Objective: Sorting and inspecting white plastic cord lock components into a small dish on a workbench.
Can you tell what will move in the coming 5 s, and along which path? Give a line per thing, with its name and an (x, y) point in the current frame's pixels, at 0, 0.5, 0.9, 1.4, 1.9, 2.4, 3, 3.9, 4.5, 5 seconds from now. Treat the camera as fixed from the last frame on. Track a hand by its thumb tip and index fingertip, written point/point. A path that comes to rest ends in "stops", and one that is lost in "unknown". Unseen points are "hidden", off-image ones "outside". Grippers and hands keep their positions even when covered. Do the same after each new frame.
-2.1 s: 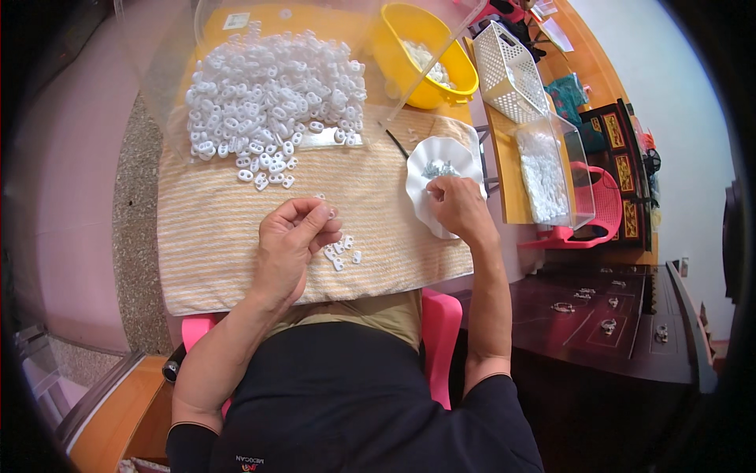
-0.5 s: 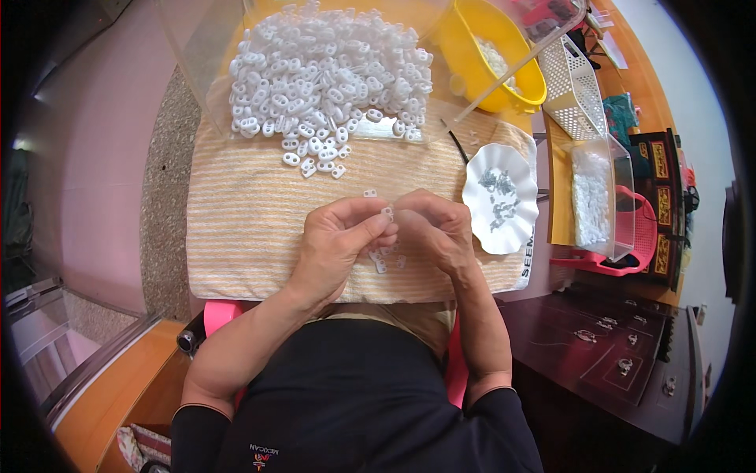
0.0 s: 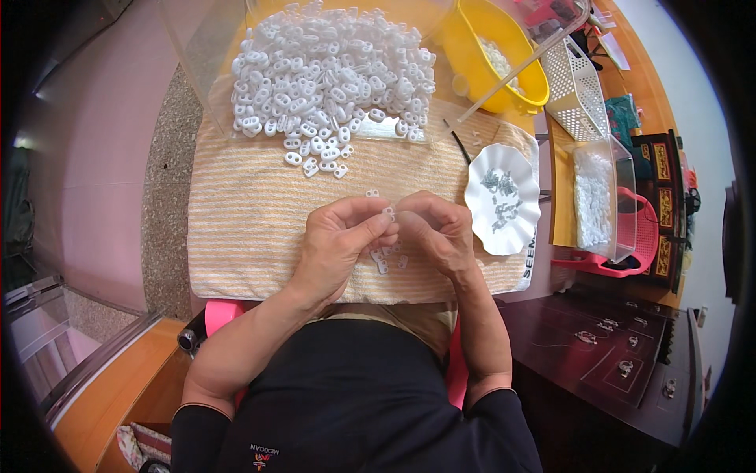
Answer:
small white cord lock plunger: (389, 213) (388, 215) (388, 216) (386, 212) (382, 207) stops
white oval cord lock housing: (377, 115) (377, 115) (377, 115) (377, 115) (377, 115) (377, 115) (377, 115) (377, 115) (377, 115) (385, 174)
right hand: (405, 219)/(399, 216) (402, 216)/(398, 217) (400, 217)/(396, 219) (397, 216)/(392, 220) (411, 169)/(413, 154) (397, 145)/(402, 122) (396, 150)/(393, 141) (392, 174)/(396, 168) (409, 192)/(406, 174) (394, 185)/(395, 179)

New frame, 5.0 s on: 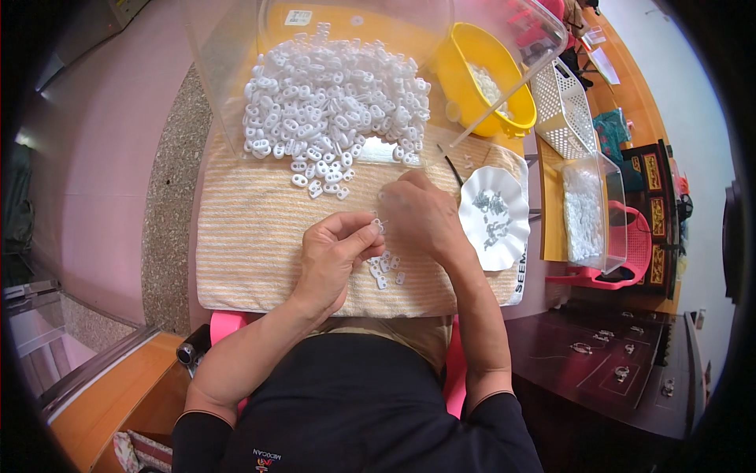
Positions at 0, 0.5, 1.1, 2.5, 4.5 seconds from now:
white oval cord lock housing: (384, 196) hidden hidden (392, 221) (395, 223)
right hand: (392, 206)/(393, 201) (403, 216)/(401, 206) (405, 212)/(397, 199) (395, 230)/(386, 212) (398, 232)/(387, 214)

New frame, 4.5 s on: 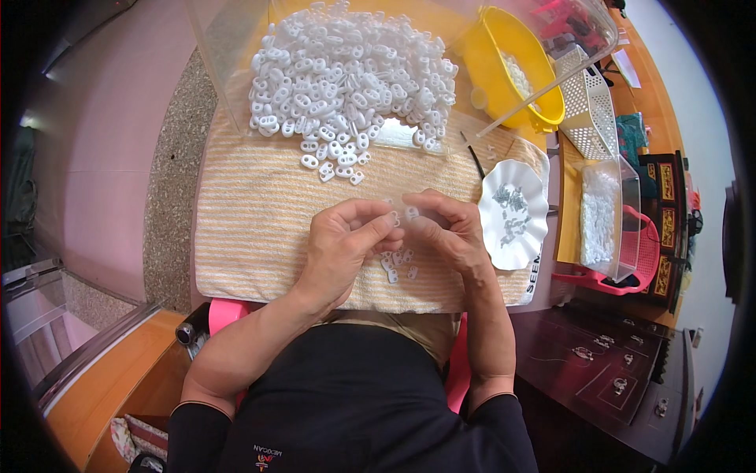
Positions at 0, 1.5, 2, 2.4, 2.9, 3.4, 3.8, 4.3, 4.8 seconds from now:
small white cord lock plunger: hidden (397, 219) (398, 221) (400, 220) (400, 221) (400, 222) (402, 224) (409, 228) (412, 233)
white oval cord lock housing: (411, 214) (409, 216) (408, 219) (408, 219) (407, 220) (407, 221) (408, 223) (415, 227) (416, 232)
right hand: (414, 224)/(403, 203) (411, 227)/(402, 207) (411, 230)/(401, 210) (411, 230)/(401, 209) (409, 231)/(400, 211) (409, 232)/(399, 212) (409, 234)/(400, 215) (414, 239)/(405, 218) (416, 241)/(407, 224)

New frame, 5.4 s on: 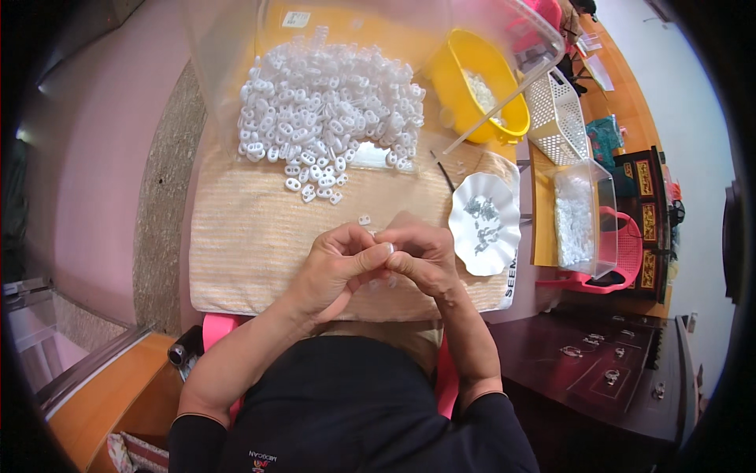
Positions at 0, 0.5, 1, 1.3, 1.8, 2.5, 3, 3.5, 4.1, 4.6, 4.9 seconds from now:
left hand: (380, 247)/(377, 249) (381, 241)/(382, 235) (382, 244)/(381, 237) (382, 242)/(382, 237) (382, 244)/(382, 239) (358, 218)/(360, 215) (361, 219)/(359, 216) (382, 240)/(382, 235) (386, 250)/(390, 241) (386, 250)/(385, 245) (387, 250)/(385, 246)
right hand: (385, 260)/(379, 240) (510, 182)/(511, 178) (496, 147)/(497, 140) (415, 184)/(421, 171) (408, 177)/(410, 174) (385, 255)/(380, 240) (382, 252)/(380, 244) (392, 237)/(389, 241) (394, 237)/(396, 234) (483, 224)/(487, 215) (479, 224)/(483, 215)

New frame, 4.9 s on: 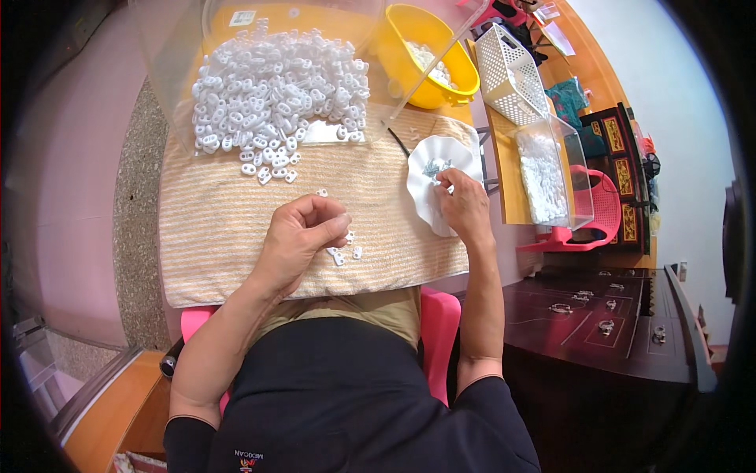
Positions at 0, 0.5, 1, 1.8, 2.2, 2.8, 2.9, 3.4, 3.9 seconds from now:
right hand: (441, 188)/(444, 178) (442, 190)/(445, 186) (438, 194)/(436, 188) (361, 213)/(358, 212) (358, 214)/(352, 214) (354, 216)/(350, 214) (354, 216)/(350, 215) stops

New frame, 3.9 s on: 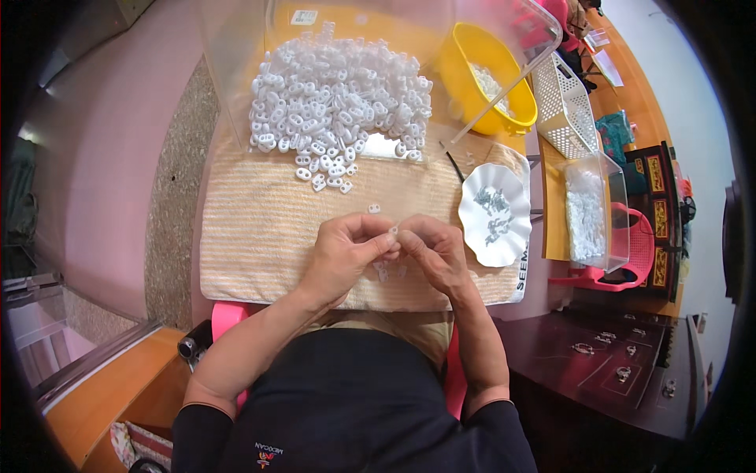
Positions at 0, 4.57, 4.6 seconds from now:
small white cord lock plunger: (393, 232) (379, 218) (379, 219)
left hand: (391, 237)/(393, 228) (376, 223)/(376, 214) (376, 223)/(376, 215)
right hand: (404, 232)/(397, 238) (414, 215)/(407, 198) (413, 219)/(406, 200)

